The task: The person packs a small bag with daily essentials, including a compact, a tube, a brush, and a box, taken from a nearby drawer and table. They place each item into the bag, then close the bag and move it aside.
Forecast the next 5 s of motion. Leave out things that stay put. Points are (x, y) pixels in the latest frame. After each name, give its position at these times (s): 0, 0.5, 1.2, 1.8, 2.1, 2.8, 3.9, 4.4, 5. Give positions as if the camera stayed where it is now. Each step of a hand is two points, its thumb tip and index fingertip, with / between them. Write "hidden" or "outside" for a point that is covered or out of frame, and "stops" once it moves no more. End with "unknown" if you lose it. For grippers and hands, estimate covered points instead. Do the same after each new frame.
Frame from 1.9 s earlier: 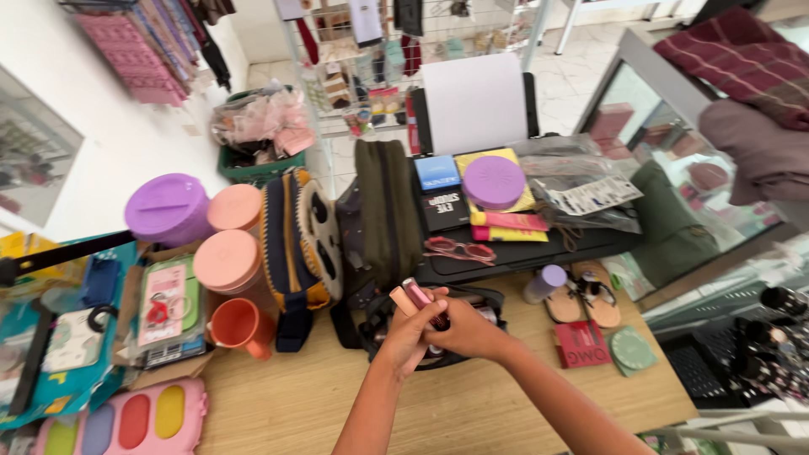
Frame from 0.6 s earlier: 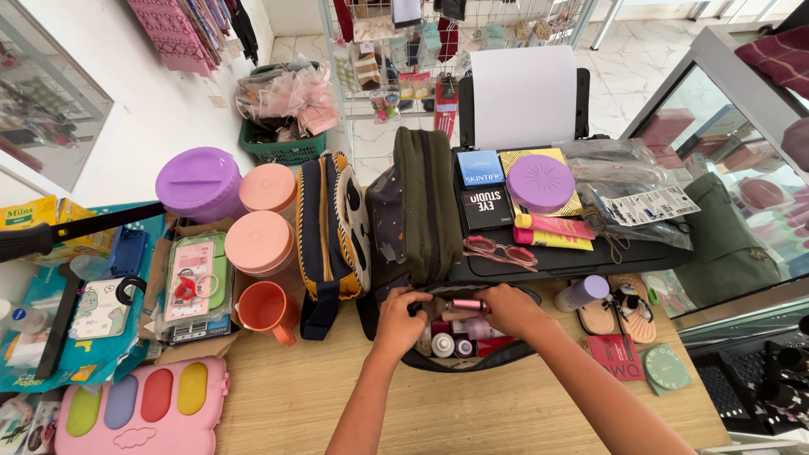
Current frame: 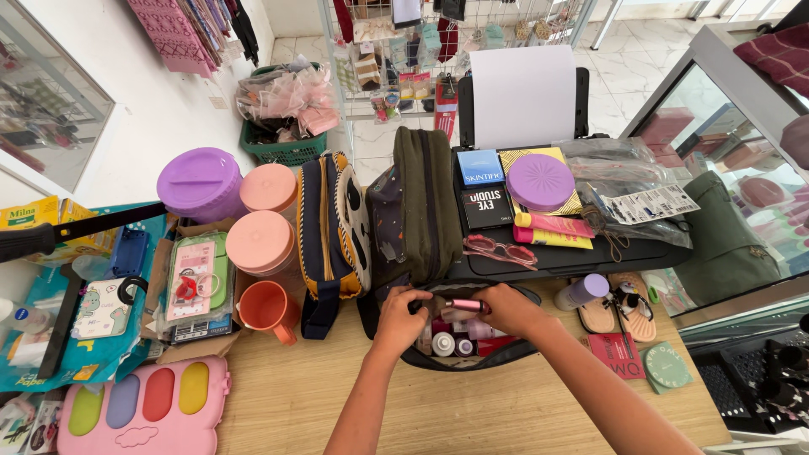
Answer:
left hand: (424, 311)/(430, 296) (424, 309)/(429, 297) (426, 304)/(426, 298) (511, 302)/(515, 291) (560, 317)/(562, 308) (788, 422)/(793, 414) outside outside outside
right hand: (481, 317)/(472, 309) (484, 319)/(471, 302) (512, 322)/(491, 305) (554, 310)/(553, 299) (615, 339)/(615, 331) outside outside outside outside

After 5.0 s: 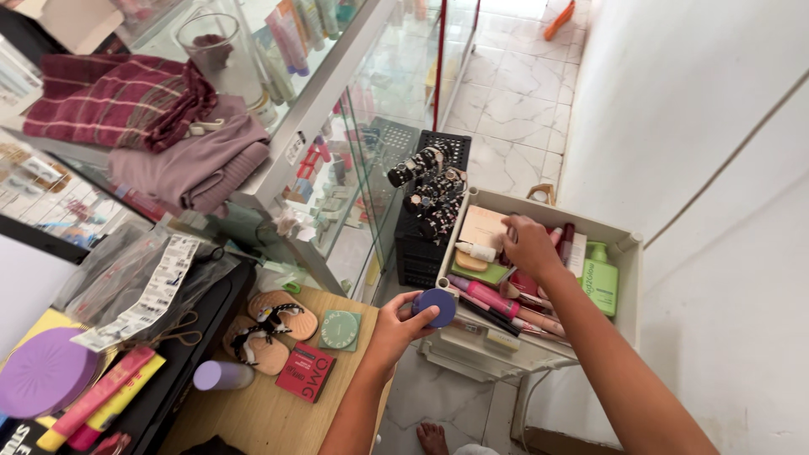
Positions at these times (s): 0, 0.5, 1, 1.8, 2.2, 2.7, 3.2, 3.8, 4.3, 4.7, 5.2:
dark blue round jar: (435, 307) (384, 330) (368, 348) outside outside outside outside outside outside outside outside
beige square box: (483, 229) (485, 235) (491, 238) (185, 431) outside outside outside outside stops
left hand: (434, 308)/(425, 294) (385, 334)/(376, 317) (369, 351)/(361, 332) outside outside outside outside outside outside outside outside
right hand: (502, 236)/(504, 220) (495, 262)/(502, 216) (502, 264)/(506, 214) (232, 442)/(191, 382) outside outside outside outside outside outside outside

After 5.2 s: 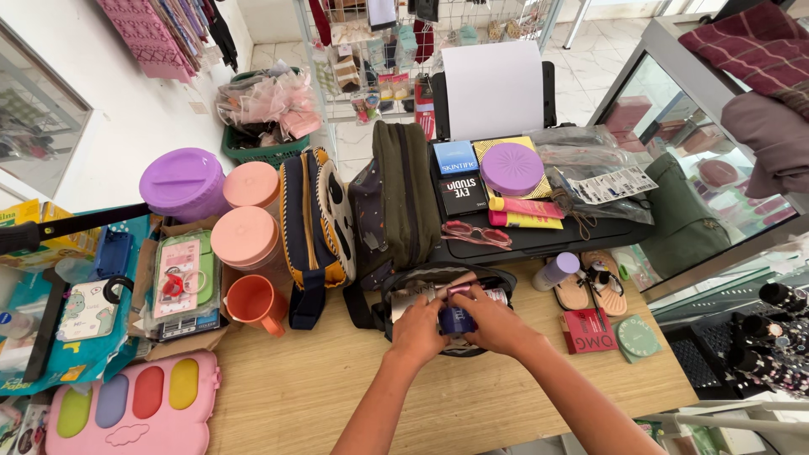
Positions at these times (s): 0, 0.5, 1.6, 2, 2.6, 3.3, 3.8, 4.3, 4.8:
dark blue round jar: (456, 320) (457, 318) (458, 337) stops
left hand: (447, 346)/(441, 309) (449, 343)/(442, 297) (485, 293)/(486, 285) (569, 304)/(569, 299) (756, 383)/(753, 379) outside outside outside outside
right hand: (468, 339)/(452, 303) (464, 342)/(455, 302) (483, 344)/(485, 306) (568, 344)/(573, 317) (796, 426)/(805, 410) outside outside outside outside

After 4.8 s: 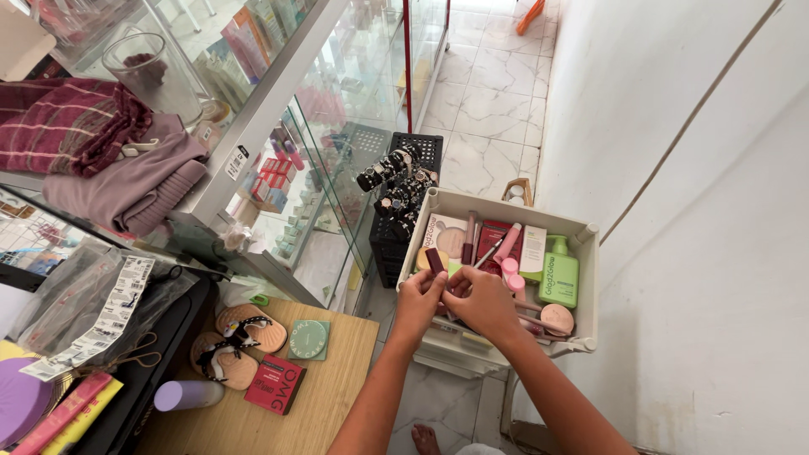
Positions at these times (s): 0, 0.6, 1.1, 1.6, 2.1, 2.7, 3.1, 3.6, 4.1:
dark maroon lip gloss tube: (436, 265) (430, 285) (417, 289) (400, 296) (379, 314) (273, 371) (178, 450) outside outside
small pink round jars: (512, 276) (515, 271) (516, 271) (514, 273) (486, 274) (310, 377) (213, 452) outside outside
left hand: (443, 274)/(446, 274) (433, 281)/(439, 281) (420, 285)/(427, 287) (402, 295)/(410, 293) (380, 313)/(388, 308) (304, 372)/(300, 365) (206, 445)/(208, 436) outside outside
right hand: (443, 291)/(454, 289) (509, 282)/(526, 269) (500, 283)/(526, 264) (500, 284)/(521, 267) (477, 285)/(486, 261) (303, 402)/(308, 373) outside/(208, 452) outside outside

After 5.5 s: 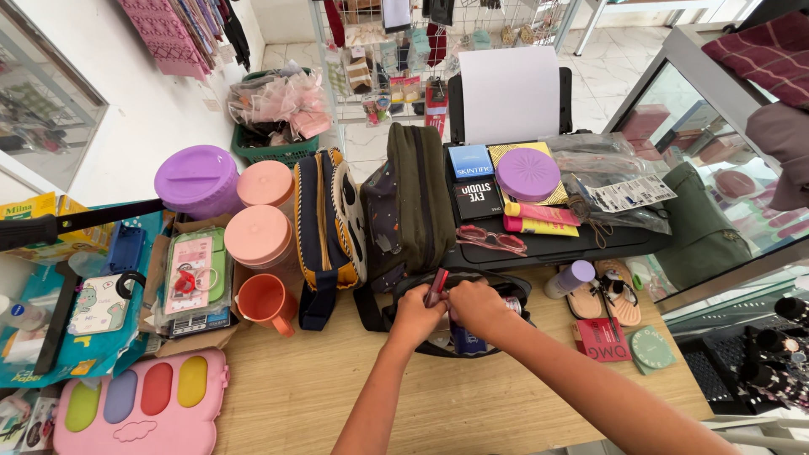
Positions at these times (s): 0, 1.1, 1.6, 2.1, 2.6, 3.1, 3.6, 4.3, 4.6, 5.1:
dark maroon lip gloss tube: (436, 287) (431, 284) (434, 283) (439, 283) (443, 282) (460, 290) (474, 304) stops
left hand: (447, 302)/(443, 295) (439, 299)/(436, 294) (442, 300)/(438, 296) (448, 297)/(443, 291) (453, 290)/(447, 301) (467, 280)/(460, 275) (448, 282)/(446, 285) (506, 288)/(504, 294) (563, 304)/(562, 312) (714, 368)/(706, 377)
right hand: (458, 311)/(463, 309) (463, 325)/(457, 312) (463, 314)/(460, 308) (460, 316)/(458, 316) (461, 299)/(457, 297) (472, 306)/(466, 297) (499, 322)/(490, 308) (537, 305)/(531, 298) (599, 327)/(592, 319) (745, 414)/(741, 405)

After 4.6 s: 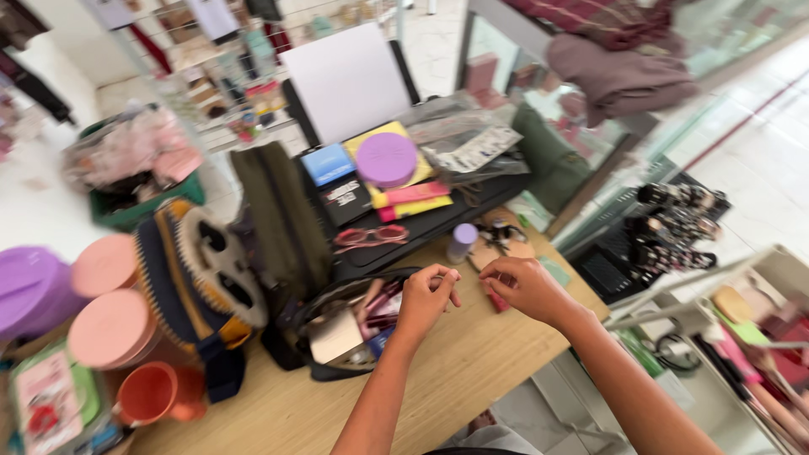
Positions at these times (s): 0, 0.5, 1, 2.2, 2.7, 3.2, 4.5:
pink makeup brush: hidden outside (799, 361) (746, 295) (709, 281) (686, 273) (594, 253)
yellow-tan makeup sponge: (732, 303) (732, 303) (732, 303) (732, 303) (732, 303) (735, 299) (586, 269)
left hand: (455, 274)/(458, 280) (590, 277)/(588, 287) (705, 310)/(700, 318) (712, 299)/(707, 315) (677, 286)/(671, 299) (656, 279)/(653, 292) (585, 263)/(577, 273)
right hand: (491, 282)/(484, 277) (623, 306)/(618, 299) (782, 368)/(783, 362) (739, 315)/(735, 315) (758, 303)/(764, 300) (732, 304)/(754, 296) (600, 273)/(594, 264)

